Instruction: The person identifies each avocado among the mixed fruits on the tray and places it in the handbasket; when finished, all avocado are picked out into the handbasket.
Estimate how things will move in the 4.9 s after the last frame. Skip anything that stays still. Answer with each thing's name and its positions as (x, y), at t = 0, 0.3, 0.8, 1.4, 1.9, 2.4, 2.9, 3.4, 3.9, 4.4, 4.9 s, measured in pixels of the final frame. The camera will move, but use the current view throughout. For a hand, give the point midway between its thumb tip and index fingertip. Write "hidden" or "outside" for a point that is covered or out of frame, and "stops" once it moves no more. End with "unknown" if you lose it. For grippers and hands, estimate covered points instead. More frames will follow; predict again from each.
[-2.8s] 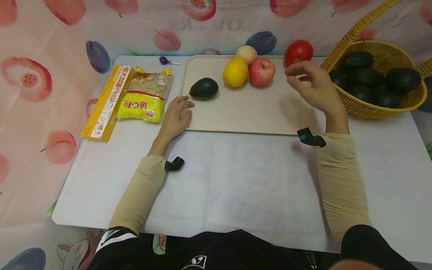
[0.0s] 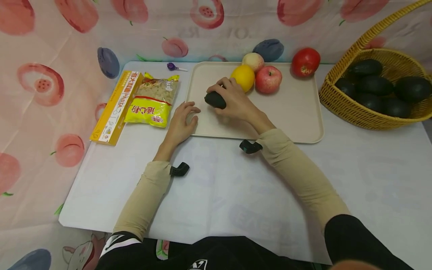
dark green avocado: (217, 99) (226, 95) (247, 88) (270, 81) (297, 70) (321, 63) (346, 60) (374, 53) (400, 54) (389, 61) (372, 61)
right hand: (213, 101) (222, 95) (244, 88) (267, 77) (294, 67) (321, 58) (350, 54) (383, 49) (408, 51) (395, 57) (372, 58)

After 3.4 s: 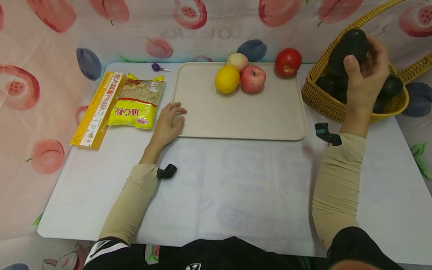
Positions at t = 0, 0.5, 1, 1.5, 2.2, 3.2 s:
dark green avocado: (348, 52) (372, 53) (363, 60) (348, 61) (338, 68) (333, 72)
right hand: (356, 48) (378, 50) (368, 56) (348, 57) (334, 63) (331, 68)

